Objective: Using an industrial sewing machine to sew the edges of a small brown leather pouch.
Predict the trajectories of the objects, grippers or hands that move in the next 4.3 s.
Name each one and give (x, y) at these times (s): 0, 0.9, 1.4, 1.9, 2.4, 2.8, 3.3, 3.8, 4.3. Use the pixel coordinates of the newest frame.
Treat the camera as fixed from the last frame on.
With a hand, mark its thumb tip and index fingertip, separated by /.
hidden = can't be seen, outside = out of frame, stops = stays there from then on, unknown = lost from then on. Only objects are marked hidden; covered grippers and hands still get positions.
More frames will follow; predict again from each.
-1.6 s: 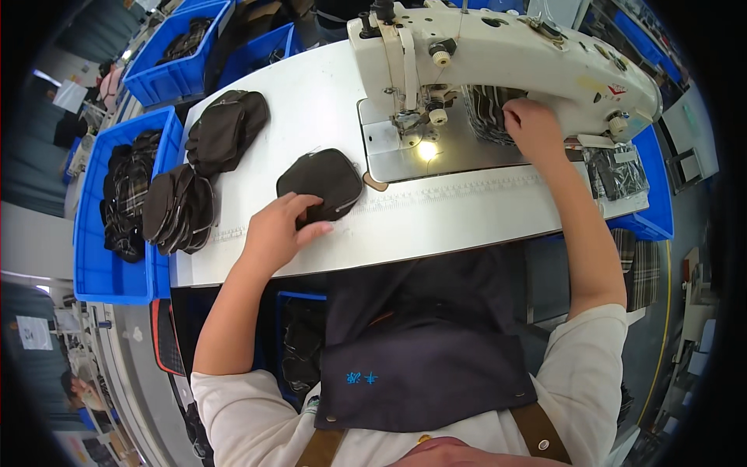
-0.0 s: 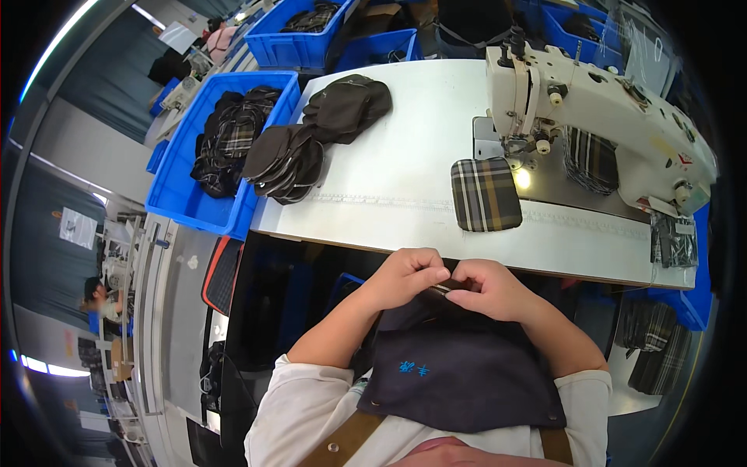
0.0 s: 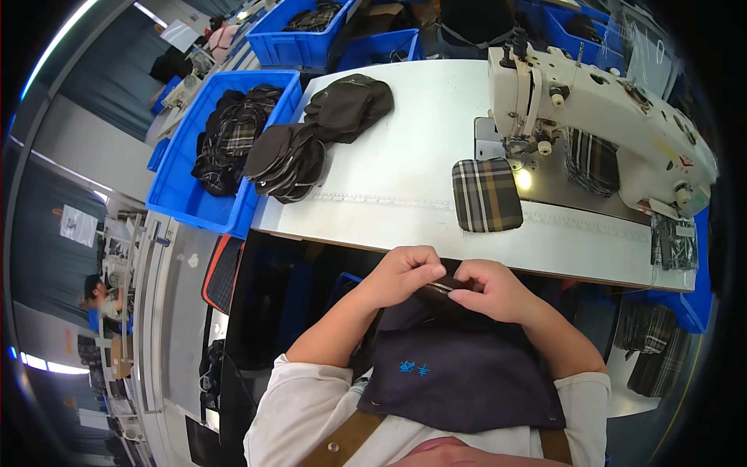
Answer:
brown zippered pouch: (444, 293) (467, 279) (465, 263) (456, 242) (456, 210) (461, 207) (463, 221) (468, 226) (469, 205)
plaid fabric panel: (487, 195) (487, 195) (487, 195) (479, 196) (495, 198) (496, 181) (490, 178) (493, 177) (499, 172)
left hand: (441, 272)/(432, 282) (466, 255)/(452, 268) (460, 243)/(456, 245) (470, 192)/(464, 193) (483, 170)/(483, 167) (483, 170)/(492, 166) (484, 172)/(478, 183) (488, 182)/(478, 196) (488, 175)/(484, 173)
right hand: (449, 301)/(455, 297) (469, 284)/(479, 277) (470, 271)/(479, 263) (502, 224)/(496, 192) (498, 225)/(500, 207) (500, 217)/(499, 213) (499, 229)/(504, 225) (505, 230)/(507, 225) (507, 219)/(504, 212)

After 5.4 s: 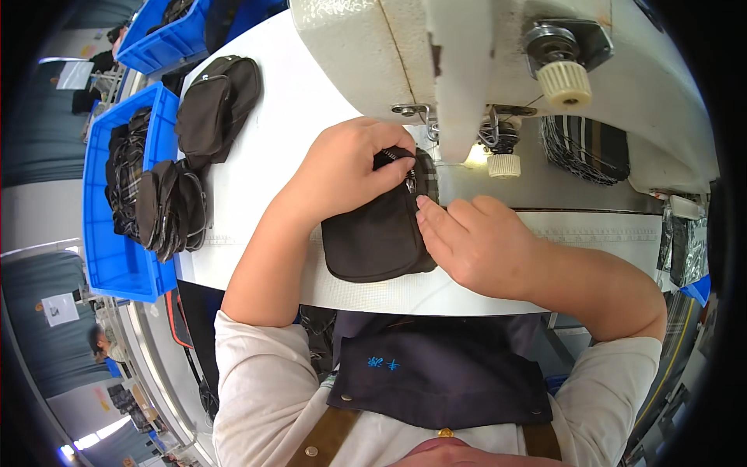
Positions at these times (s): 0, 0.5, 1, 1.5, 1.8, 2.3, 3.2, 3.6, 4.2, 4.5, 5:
brown zippered pouch: (373, 228) (389, 224) (374, 230) (379, 231) (377, 230) (379, 230) (383, 169) (379, 146) (379, 134) (378, 128) (374, 118)
left hand: (407, 164)/(402, 149) (416, 153)/(410, 145) (394, 159)/(390, 147) (401, 161)/(395, 146) (403, 162)/(394, 147) (408, 161)/(400, 142) (409, 97)/(420, 78) (409, 212)/(432, 168) (405, 197)/(424, 169) (411, 191)/(422, 162) (411, 178)/(422, 152)
right hand: (449, 242)/(432, 221) (462, 248)/(456, 230) (449, 253)/(439, 233) (444, 259)/(448, 252) (445, 259)/(452, 256) (447, 262)/(443, 244) (469, 200)/(447, 173) (474, 204)/(476, 200) (465, 209)/(453, 189) (467, 205)/(449, 179) (467, 202)/(442, 180)

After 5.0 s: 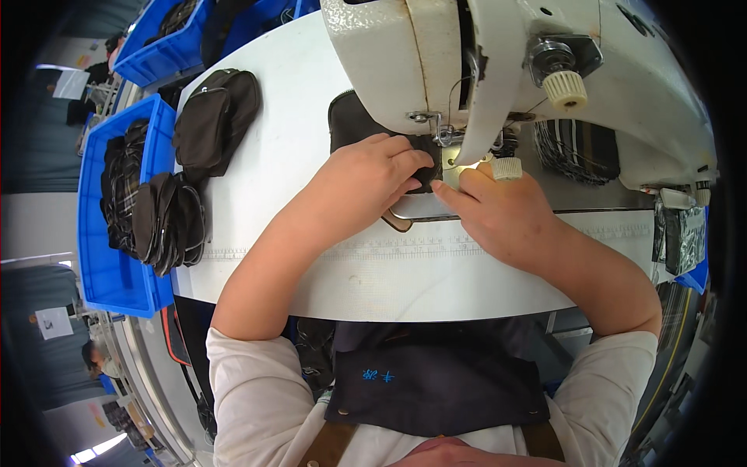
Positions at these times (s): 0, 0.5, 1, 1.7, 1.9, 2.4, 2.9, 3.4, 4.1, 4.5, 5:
brown zippered pouch: (376, 130) (374, 129) (368, 117) (378, 107) (377, 109) (374, 112) (371, 118) (375, 117) (380, 111) (375, 113) (384, 112)
left hand: (413, 187)/(423, 162) (418, 182)/(423, 169) (419, 168)/(422, 154) (426, 161)/(427, 139) (423, 167)/(428, 136) (424, 158)/(423, 140) (415, 150)/(411, 146) (417, 157)/(423, 135) (415, 173)/(426, 136) (422, 162)/(423, 147) (423, 156)/(414, 155)
right hand: (467, 209)/(442, 188) (468, 214)/(446, 188) (470, 199)/(449, 172) (452, 158)/(448, 148) (454, 155)/(455, 151) (451, 154)/(451, 143) (447, 161)/(439, 140) (450, 158)/(435, 136) (453, 155)/(449, 145) (453, 152)/(454, 143) (447, 151)/(461, 153)

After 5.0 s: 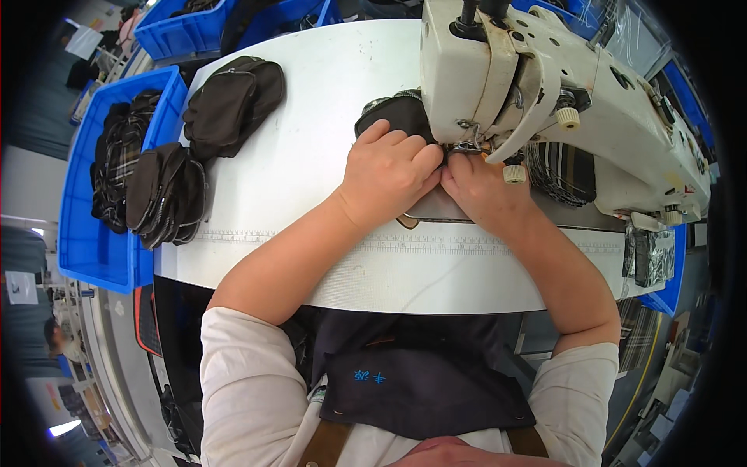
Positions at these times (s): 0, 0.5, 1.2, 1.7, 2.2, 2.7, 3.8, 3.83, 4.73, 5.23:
brown zippered pouch: (403, 124) (400, 129) (398, 122) (397, 121) (390, 118) (423, 179) (420, 171) (420, 171) (372, 129) (376, 137)
left hand: (430, 167)/(425, 163) (429, 187)/(424, 177) (435, 178)/(444, 154) (433, 173)/(440, 159) (423, 177)/(436, 168) (422, 179)/(427, 168) (411, 168)/(425, 158) (412, 168)/(427, 157) (423, 166)/(436, 155) (424, 171)/(427, 159)
right hand: (450, 166)/(463, 168) (455, 178)/(465, 176) (456, 182)/(463, 180) (454, 179)/(457, 176) (440, 209)/(451, 187) (434, 217)/(438, 187) (437, 207)/(442, 183) (438, 207)/(442, 183) (444, 201)/(449, 182) (450, 205)/(442, 181)

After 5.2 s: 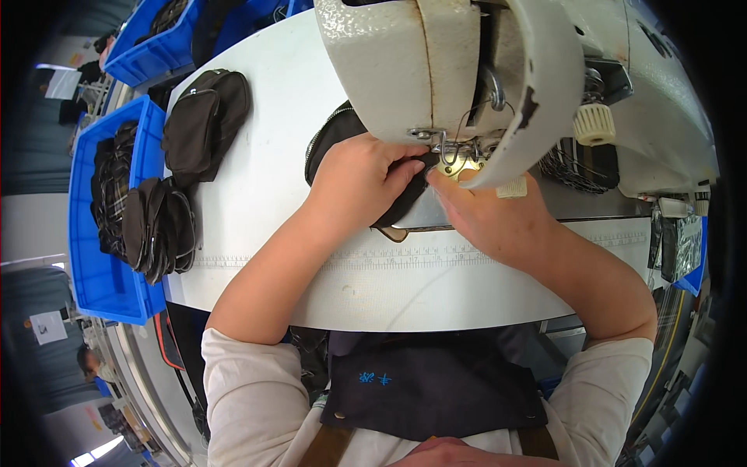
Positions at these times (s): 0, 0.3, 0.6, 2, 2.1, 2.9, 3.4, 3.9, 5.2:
brown zippered pouch: (353, 135) (339, 131) (342, 128) (355, 145) (355, 144) (352, 145) (360, 151) (350, 155) (359, 151)
left hand: (413, 167)/(417, 151) (409, 164)/(418, 149) (412, 164)/(418, 151) (401, 200)/(416, 166) (404, 201)/(418, 169) (399, 194)/(416, 173) (412, 215)/(427, 182) (426, 201)/(428, 177) (401, 214)/(428, 184)
right hand: (450, 201)/(436, 176) (457, 203)/(433, 175) (458, 204)/(434, 174) (456, 205)/(434, 179) (451, 211)/(428, 184) (456, 214)/(437, 190) (462, 215)/(446, 194) (464, 211)/(449, 189) (452, 236)/(444, 222)

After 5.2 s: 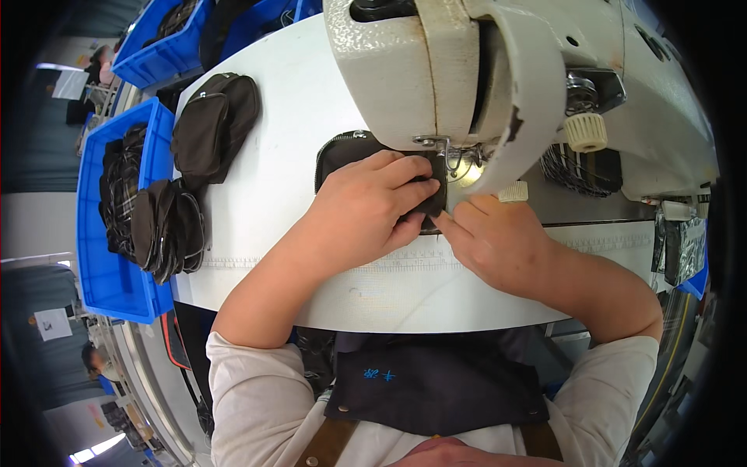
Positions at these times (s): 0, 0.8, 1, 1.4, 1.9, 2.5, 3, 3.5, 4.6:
brown zippered pouch: (368, 155) (368, 135) (376, 134) (377, 127) (371, 128) (366, 138) (362, 136) (355, 138) (355, 132)
plaid fabric panel: hidden (417, 196) (430, 190) (436, 188) (430, 192) (418, 196) (412, 196) (422, 198) hidden
left hand: (408, 217)/(434, 188) (419, 183)/(404, 165) (434, 189)/(423, 157) (426, 169)/(424, 151) (424, 171)/(419, 153) (417, 170)/(432, 153) (420, 174)/(431, 164) (412, 184)/(431, 174) (413, 177)/(431, 162)
right hand: (458, 240)/(450, 225) (455, 189)/(459, 174) (455, 181)/(458, 173) (455, 174)/(462, 171) (456, 170)/(461, 174) (456, 171)/(452, 164) (453, 208)/(454, 199) (431, 256)/(432, 219) (431, 247)/(434, 212)

